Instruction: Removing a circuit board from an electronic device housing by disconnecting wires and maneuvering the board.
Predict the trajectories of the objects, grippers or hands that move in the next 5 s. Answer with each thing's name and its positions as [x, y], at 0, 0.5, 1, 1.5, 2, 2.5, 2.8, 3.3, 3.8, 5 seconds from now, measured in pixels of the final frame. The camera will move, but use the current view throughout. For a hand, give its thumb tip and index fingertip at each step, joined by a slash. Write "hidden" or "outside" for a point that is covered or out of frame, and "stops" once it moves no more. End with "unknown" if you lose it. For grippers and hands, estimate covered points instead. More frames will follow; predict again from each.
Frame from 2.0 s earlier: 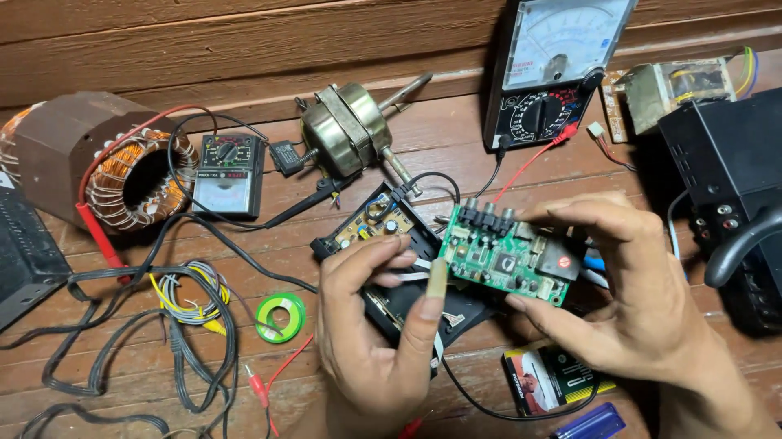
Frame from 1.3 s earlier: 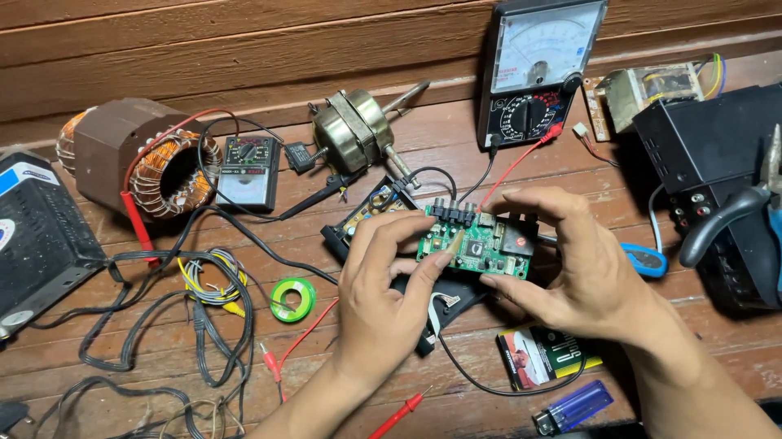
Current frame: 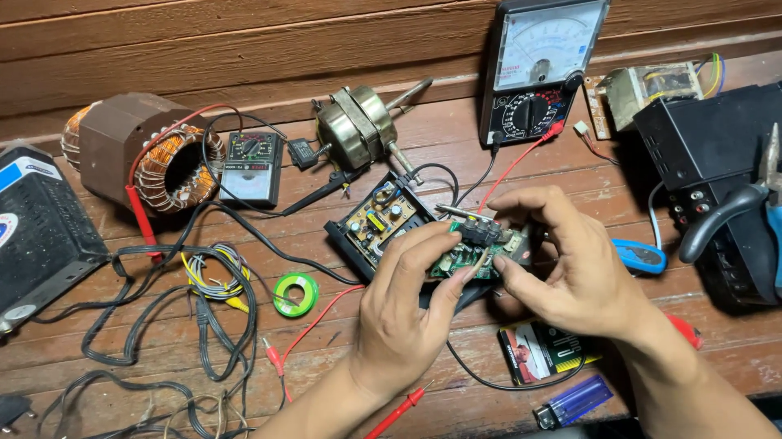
green circuit board: [478, 249] [472, 247] [477, 245] [464, 232] stops
left hand: [464, 270]/[452, 238] [460, 267]/[444, 236] [453, 261]/[437, 226] [431, 240]/[406, 209] [435, 242]/[410, 213] stops
right hand: [503, 259]/[500, 205] [507, 254]/[499, 209] [506, 247]/[503, 192] [579, 217]/[544, 224] [504, 255]/[521, 192] [487, 276]/[510, 192] [487, 274]/[509, 192] [489, 277]/[511, 190] [489, 279]/[512, 190] [485, 286]/[512, 193]

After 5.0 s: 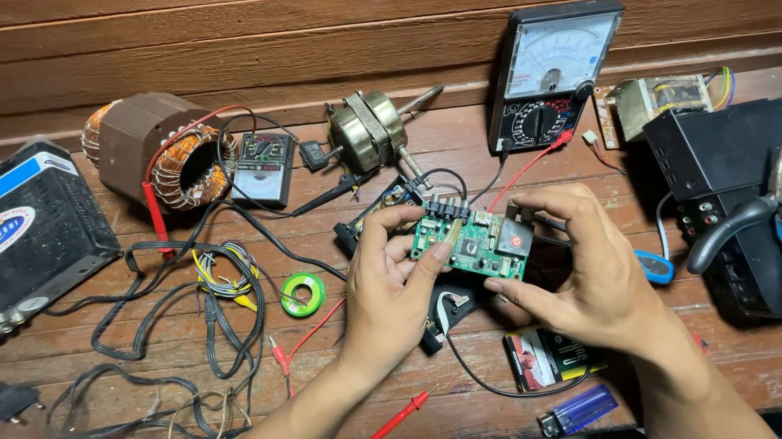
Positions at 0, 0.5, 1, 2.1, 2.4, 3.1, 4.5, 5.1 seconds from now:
green circuit board: [473, 241] [474, 243] [472, 247] [477, 247] [487, 241] [509, 242] [504, 250] [505, 250]
left hand: [444, 246]/[422, 217] [434, 239]/[421, 216] [432, 241]/[425, 207] [426, 238]/[429, 228] [441, 245]/[425, 234] [473, 277]/[453, 248] [463, 275]/[471, 230] [465, 274]/[473, 231]
right hand: [494, 290]/[523, 200] [496, 285]/[522, 200] [497, 294]/[522, 203] [507, 270]/[523, 202] [533, 244]/[556, 183] [520, 256]/[527, 190] [501, 268]/[524, 203] [501, 261]/[527, 198]

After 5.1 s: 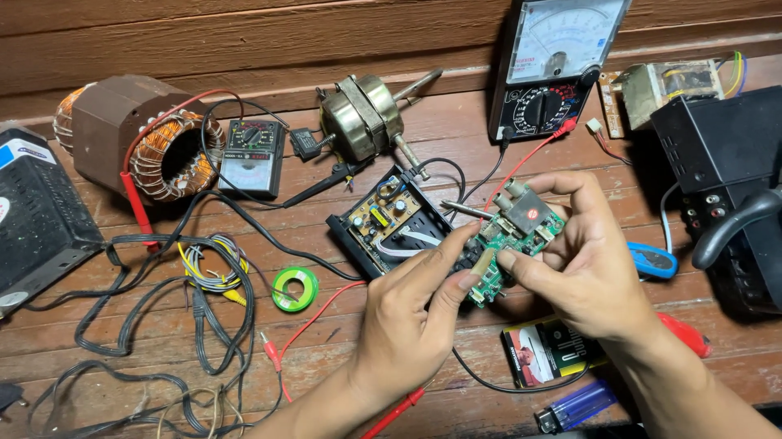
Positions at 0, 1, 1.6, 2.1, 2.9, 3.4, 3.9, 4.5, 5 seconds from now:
green circuit board: [507, 245] [506, 246] [503, 245] [503, 245] [507, 246] [504, 245] [507, 247] [491, 246] [481, 249]
right hand: [502, 257]/[531, 191] [500, 258]/[525, 194] [501, 257]/[522, 194] [503, 257]/[519, 194] [500, 258]/[523, 196] [501, 257]/[522, 193] [501, 255]/[526, 193] [515, 251]/[534, 213] [505, 264]/[513, 246]

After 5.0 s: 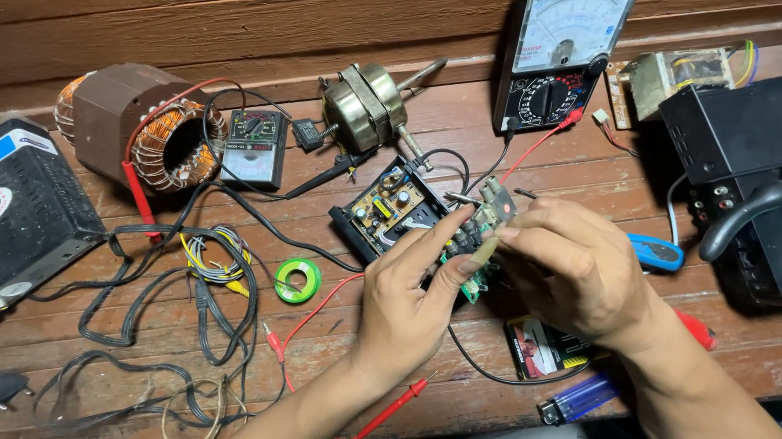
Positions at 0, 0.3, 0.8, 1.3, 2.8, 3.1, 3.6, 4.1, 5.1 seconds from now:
green circuit board: [484, 239] [482, 241] [486, 241] [491, 230] [490, 223] [483, 212] [499, 220] [507, 227] [504, 234]
left hand: [472, 257]/[468, 208] [465, 261]/[469, 209] [452, 242]/[458, 207] [445, 237]/[453, 203] [458, 245]/[449, 206] [461, 250]/[444, 213] [475, 263]/[453, 226] [476, 265]/[469, 232] [477, 263]/[465, 229]
right hand: [508, 254]/[517, 236] [514, 262]/[509, 251] [550, 217]/[630, 239] [600, 182]/[649, 145] [551, 186]/[561, 168] [540, 190]/[545, 180] [543, 214]/[531, 188] [543, 213]/[554, 229] [536, 217]/[545, 235]

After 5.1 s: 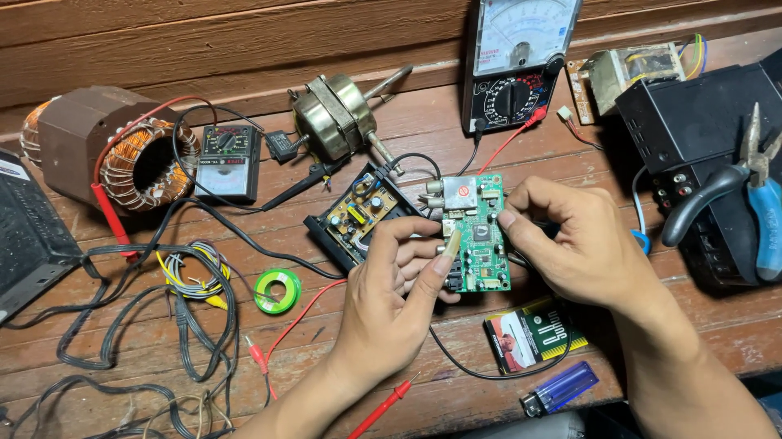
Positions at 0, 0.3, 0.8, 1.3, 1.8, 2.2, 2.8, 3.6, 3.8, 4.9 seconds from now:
right hand: [505, 214]/[515, 232] [505, 214]/[516, 233] [504, 214]/[515, 233] [506, 213]/[517, 233] [506, 214]/[517, 233] [505, 214]/[515, 232] [481, 236]/[486, 202] [482, 237]/[490, 205] [483, 237]/[491, 206] [487, 228]/[478, 178]

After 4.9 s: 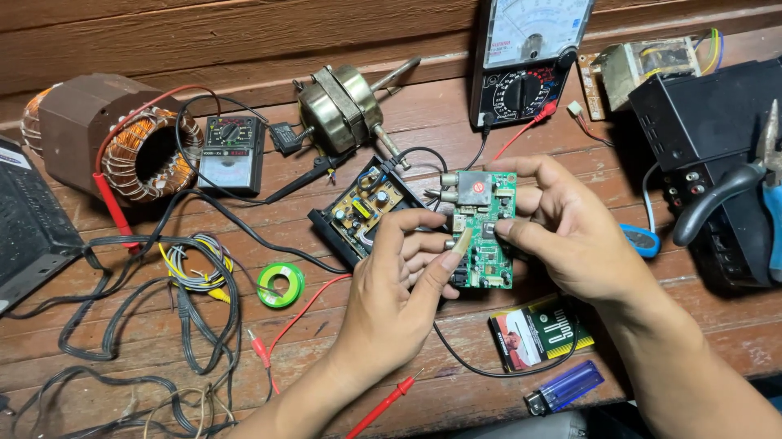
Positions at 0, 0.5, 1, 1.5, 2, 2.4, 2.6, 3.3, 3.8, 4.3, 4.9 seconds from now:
left hand: [454, 257]/[440, 225] [451, 255]/[439, 225] [455, 258]/[442, 226] [452, 255]/[440, 225] [453, 256]/[440, 224] [454, 254]/[441, 225] [452, 255]/[440, 225] [449, 252]/[438, 223] [448, 251]/[435, 220] [449, 251]/[437, 222] [443, 243]/[429, 219]
right hand: [495, 224]/[487, 173] [514, 217]/[497, 166] [511, 218]/[492, 166] [511, 219]/[490, 167] [510, 219]/[490, 167] [510, 219]/[490, 167] [511, 220]/[491, 165] [508, 220]/[490, 169] stops

